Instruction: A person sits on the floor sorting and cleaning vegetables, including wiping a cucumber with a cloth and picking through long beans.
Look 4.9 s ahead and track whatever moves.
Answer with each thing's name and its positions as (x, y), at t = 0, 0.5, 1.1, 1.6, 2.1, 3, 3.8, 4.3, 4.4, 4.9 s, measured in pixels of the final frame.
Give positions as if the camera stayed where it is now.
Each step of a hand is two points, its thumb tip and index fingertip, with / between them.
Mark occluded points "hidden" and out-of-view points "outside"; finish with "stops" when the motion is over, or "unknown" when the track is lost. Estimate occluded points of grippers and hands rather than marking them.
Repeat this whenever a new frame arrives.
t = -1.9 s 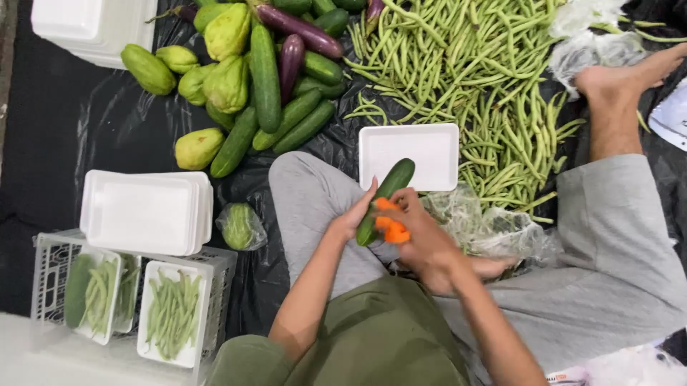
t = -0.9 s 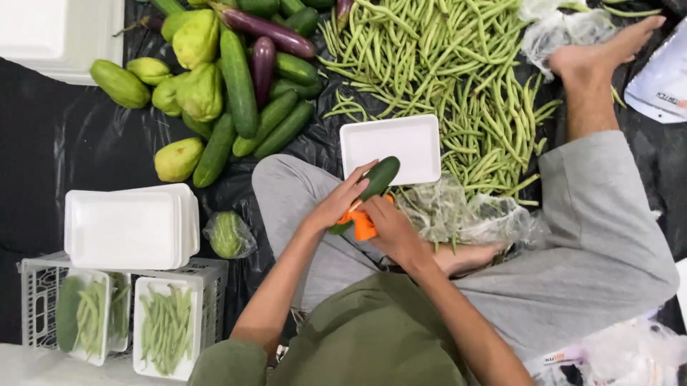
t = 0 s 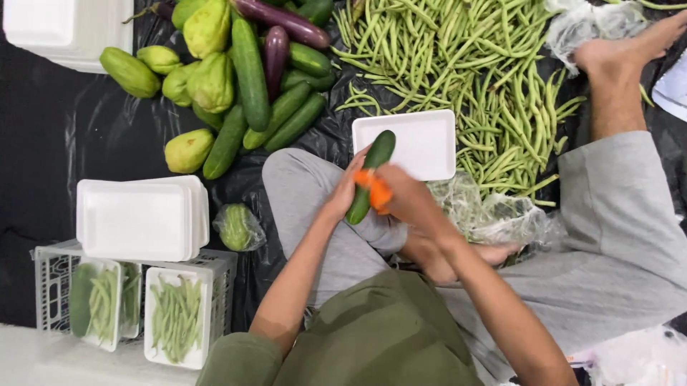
dark green cucumber: (370, 177) (367, 177) (376, 190) (375, 179) (369, 181) (375, 186) (377, 178) (373, 178) (378, 177) (375, 184)
orange cloth: (375, 190) (384, 175) (396, 179) (380, 197) (402, 180) (395, 177) (410, 182) (376, 194) (375, 194) (402, 171)
left hand: (362, 156)/(375, 145) (356, 154)/(369, 146) (371, 166)/(384, 159) (368, 158)/(379, 148) (371, 158)/(378, 157) (375, 159)/(384, 162) (373, 161)/(383, 157) (361, 156)/(374, 156) (375, 157)/(373, 151) (376, 159)/(386, 167)
right hand: (376, 199)/(372, 168) (379, 176)/(377, 155) (408, 171)/(392, 145) (385, 206)/(369, 186) (402, 182)/(395, 149) (405, 165)/(387, 141) (420, 180)/(414, 149) (382, 208)/(357, 194) (387, 206)/(364, 192) (404, 160)/(397, 143)

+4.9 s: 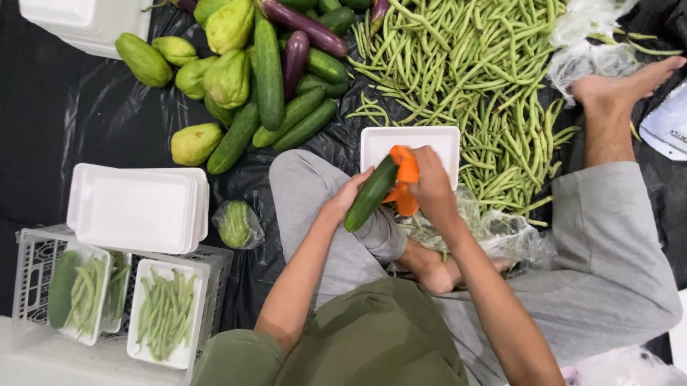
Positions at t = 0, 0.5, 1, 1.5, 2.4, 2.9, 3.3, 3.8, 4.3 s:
dark green cucumber: (374, 191) (376, 186) (377, 187) (376, 180) (379, 178) (379, 188) (380, 181) (381, 192) (380, 181)
orange cloth: (405, 179) (378, 195) (407, 179) (391, 203) (376, 210) (399, 177) (377, 212) (411, 178) (374, 212)
left hand: (377, 166)/(385, 175) (374, 162)/(376, 167) (380, 164)/(389, 163) (378, 158)/(383, 161) (375, 155)/(381, 156) (380, 162)/(387, 166) (377, 159)/(382, 160) (386, 171)/(391, 166) (374, 162)/(386, 159)
right hand: (407, 169)/(402, 152) (387, 203)/(378, 185) (405, 167)/(412, 156) (388, 214)/(386, 190) (381, 230)/(358, 211) (401, 180)/(394, 155) (388, 220)/(366, 201) (416, 174)/(407, 160) (374, 226)/(371, 198)

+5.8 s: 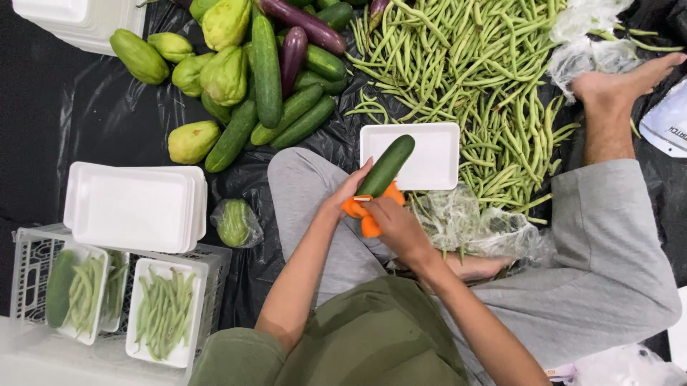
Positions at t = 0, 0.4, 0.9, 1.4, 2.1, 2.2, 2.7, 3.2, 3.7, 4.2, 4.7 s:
dark green cucumber: (382, 175) (379, 181) (383, 177) (378, 183) (376, 179) (377, 180) (376, 188) (376, 185) (375, 186) (377, 182) (369, 191)
orange cloth: (371, 209) (409, 180) (369, 215) (407, 175) (410, 170) (412, 165) (391, 163) (409, 159) (391, 174) (396, 193) (397, 176)
left hand: (365, 162)/(377, 168) (375, 162)/(392, 169) (378, 162)/(389, 150) (375, 164)/(387, 169) (363, 156)/(383, 160) (364, 156)/(386, 161) (372, 173)/(377, 178) (372, 170)/(373, 172) (372, 162)/(372, 162) (370, 163)/(380, 166) (373, 166)/(380, 162)
right hand: (375, 220)/(364, 201) (406, 163)/(408, 157) (377, 230)/(368, 205) (403, 173)/(404, 156) (417, 160)/(414, 143) (414, 157)/(421, 132) (385, 181)/(394, 168) (377, 176)/(376, 162) (394, 162)/(398, 151) (356, 216)/(355, 204) (397, 163)/(402, 147)

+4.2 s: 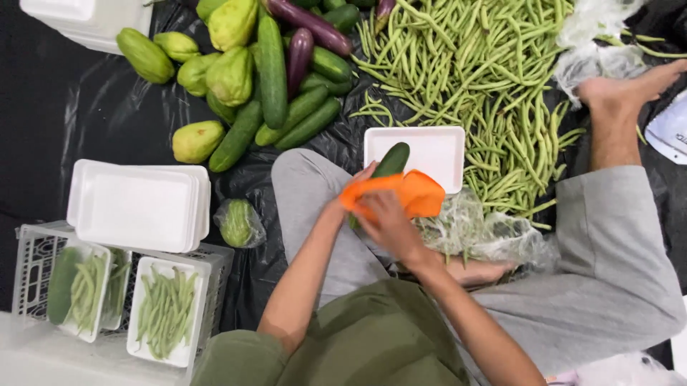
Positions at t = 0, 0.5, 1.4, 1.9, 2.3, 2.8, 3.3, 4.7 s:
dark green cucumber: (380, 182) (372, 191) (371, 178) (380, 188) (376, 177) (371, 186) (361, 180) (365, 177)
orange cloth: (399, 193) (401, 177) (391, 204) (413, 184) (391, 195) (379, 181) (391, 192) (385, 220)
left hand: (373, 163)/(383, 166) (376, 166)/(383, 162) (366, 156)/(377, 150) (378, 171)/(383, 164) (376, 159)/(387, 150) (372, 160)/(384, 171) (360, 160)/(369, 161) (362, 160)/(372, 157)
right hand: (359, 217)/(358, 204) (400, 164)/(406, 148) (354, 229)/(357, 220) (417, 151)/(420, 147) (365, 220)/(358, 209) (380, 196)/(380, 182) (366, 205)/(369, 179) (368, 235)/(355, 210)

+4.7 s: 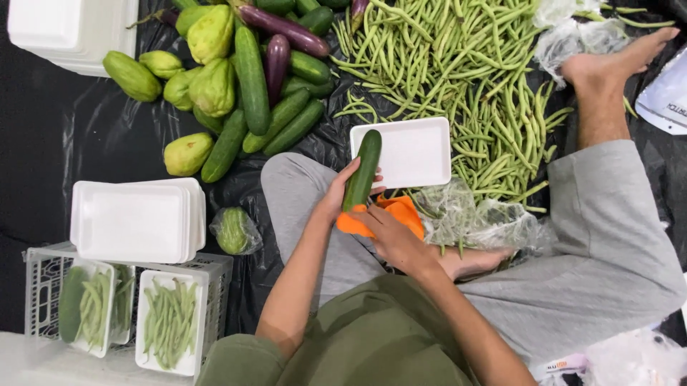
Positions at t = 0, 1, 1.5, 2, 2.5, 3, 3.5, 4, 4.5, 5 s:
dark green cucumber: (363, 176) (364, 179) (364, 177) (366, 178) (362, 174) (383, 212) (399, 210) (449, 242) (421, 215) (379, 215)
orange cloth: (383, 218) (387, 185) (385, 213) (391, 175) (389, 210) (457, 207) (418, 216) (439, 244) (432, 213) (390, 232)
left hand: (358, 159)/(368, 155) (356, 164)/(367, 167) (351, 152)/(368, 150) (357, 161)/(370, 167) (358, 158)/(373, 165) (372, 192)/(399, 197) (410, 211)/(412, 195) (406, 200)/(412, 184) (411, 219)/(406, 192) (361, 192)/(378, 195)
right hand: (366, 234)/(352, 209) (369, 184)/(378, 162) (356, 228)/(354, 214) (388, 149)/(393, 149) (374, 221)/(384, 194) (487, 213)/(484, 198) (400, 240)/(436, 193) (466, 239)/(472, 219) (440, 207)/(447, 185) (400, 219)/(399, 210)

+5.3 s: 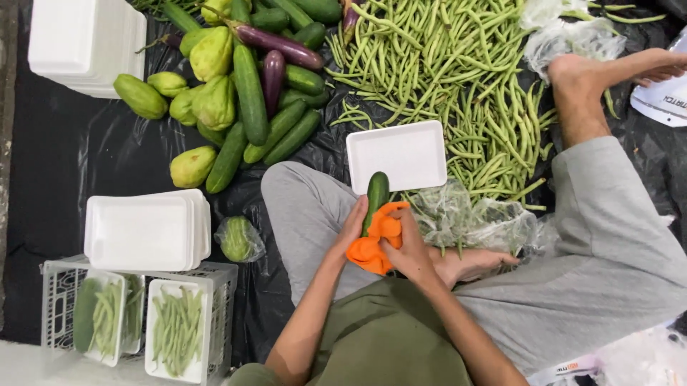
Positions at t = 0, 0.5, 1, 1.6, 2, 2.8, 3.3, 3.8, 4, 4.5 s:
dark green cucumber: (377, 218) (372, 229) (375, 220) (377, 225) (376, 222) (413, 237) (372, 216) (385, 204) (407, 216) (417, 218)
orange cloth: (377, 239) (374, 219) (373, 255) (379, 223) (382, 258) (439, 231) (380, 237) (404, 253) (451, 220) (423, 225)
left hand: (372, 190)/(370, 188) (363, 204)/(379, 203) (368, 193)/(369, 180) (370, 201)/(368, 192) (362, 196)/(381, 196) (383, 236)/(389, 227) (345, 209)/(365, 205) (378, 210)/(371, 187) (356, 205)/(381, 199) (394, 236)/(394, 217)
right hand: (386, 234)/(388, 223) (372, 211)/(375, 188) (370, 261)/(374, 245) (378, 199)/(384, 181) (384, 263)/(394, 227) (463, 209)/(473, 206) (382, 242)/(399, 218) (428, 225)/(487, 233) (472, 208)/(469, 201) (428, 216)/(455, 202)

